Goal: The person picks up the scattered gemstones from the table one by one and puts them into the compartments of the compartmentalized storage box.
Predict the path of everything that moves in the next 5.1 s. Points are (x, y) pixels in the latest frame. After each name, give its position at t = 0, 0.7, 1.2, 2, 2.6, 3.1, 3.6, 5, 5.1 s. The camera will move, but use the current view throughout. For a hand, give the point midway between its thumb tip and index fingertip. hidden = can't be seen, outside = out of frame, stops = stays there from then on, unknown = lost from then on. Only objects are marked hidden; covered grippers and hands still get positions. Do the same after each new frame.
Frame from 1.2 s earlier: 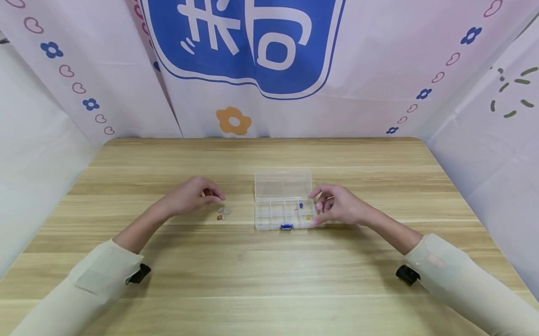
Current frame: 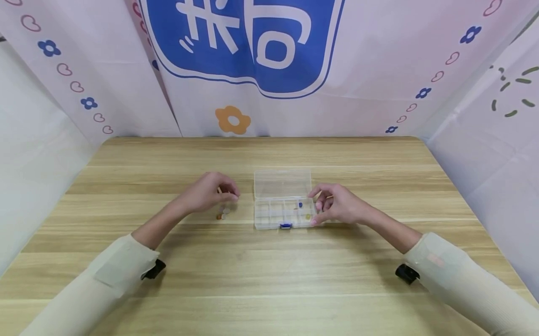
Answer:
small white gemstone: (237, 199) (246, 199) (249, 199) (264, 201) (276, 204) (285, 206) (291, 209) hidden hidden
left hand: (231, 198) (239, 198) (243, 198) (257, 201) (268, 204) (278, 206) (285, 210) (262, 214) (259, 214)

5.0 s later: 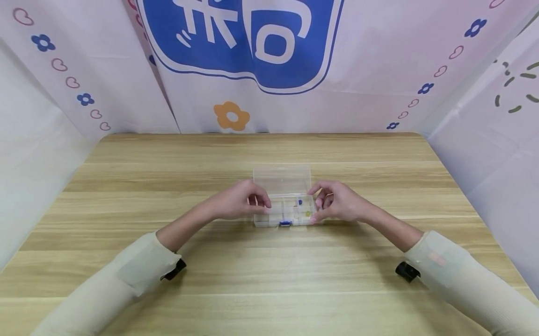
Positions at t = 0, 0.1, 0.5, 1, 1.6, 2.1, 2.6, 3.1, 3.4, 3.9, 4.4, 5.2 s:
gray gemstone: hidden hidden hidden hidden hidden (220, 208) (222, 206) (229, 202) (229, 202) (234, 200) (241, 199) (255, 198)
left hand: (261, 212) (259, 212) (247, 209) (226, 202) (214, 208) (214, 209) (215, 206) (221, 200) (222, 200) (226, 199) (233, 198) (247, 198)

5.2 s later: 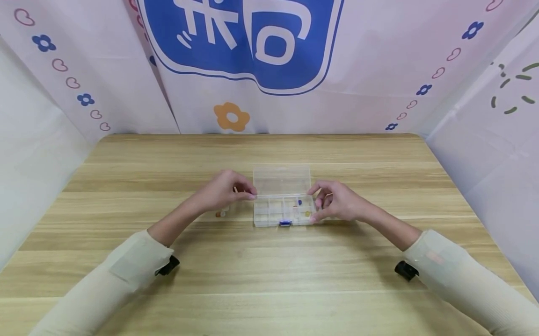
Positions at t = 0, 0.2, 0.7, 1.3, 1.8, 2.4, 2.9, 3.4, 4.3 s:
gray gemstone: (255, 198) (258, 198) (267, 199) (272, 199) (275, 200) stops
left hand: (247, 198) (251, 198) (260, 198) (265, 199) (267, 199) (266, 198) (253, 199) (234, 201) (214, 213)

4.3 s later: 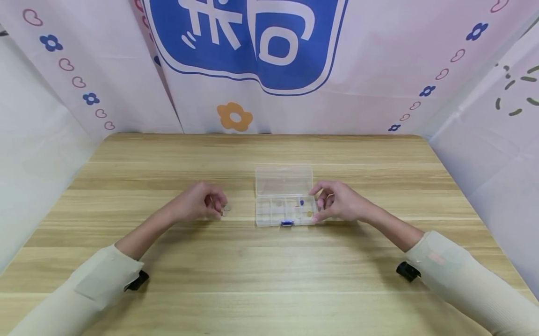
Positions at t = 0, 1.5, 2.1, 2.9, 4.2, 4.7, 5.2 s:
amber gemstone: (220, 215) (224, 202) (230, 201) (242, 199) (264, 202) (272, 206) (277, 209)
left hand: (217, 212) (217, 201) (222, 201) (235, 199) (256, 202) (265, 204) (271, 208)

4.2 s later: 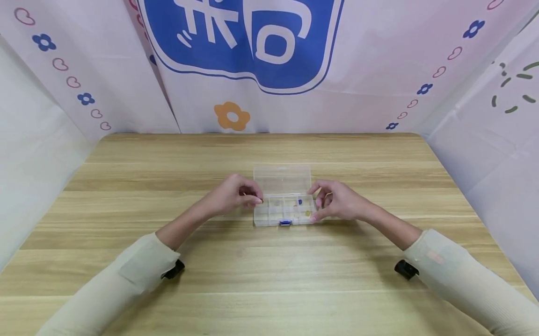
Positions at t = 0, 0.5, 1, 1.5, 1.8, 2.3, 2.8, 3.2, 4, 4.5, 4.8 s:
amber gemstone: (262, 202) (270, 205) (276, 209) (276, 215) stops
clear gemstone: (226, 209) (226, 209) (226, 209) (226, 209) (226, 209) (226, 209) (226, 209) (227, 209) (228, 207) (231, 203) (233, 200)
left hand: (254, 202) (263, 204) (269, 208) (269, 209) (258, 205) (235, 203) (222, 206) (222, 207) (222, 206) (225, 202) (226, 199)

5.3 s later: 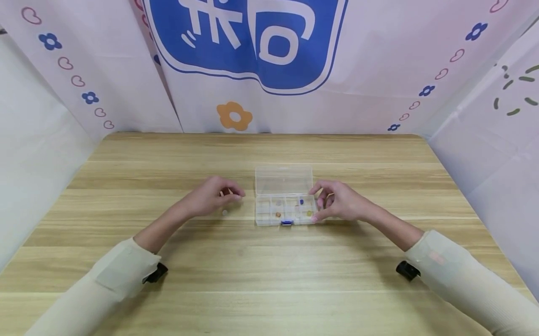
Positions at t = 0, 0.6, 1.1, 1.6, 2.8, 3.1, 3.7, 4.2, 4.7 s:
clear gemstone: (243, 199) (248, 197) (254, 196) (260, 197) (264, 203) stops
left hand: (235, 198) (240, 197) (247, 196) (252, 198) (250, 195) (240, 198) (225, 204) (219, 211) (218, 213)

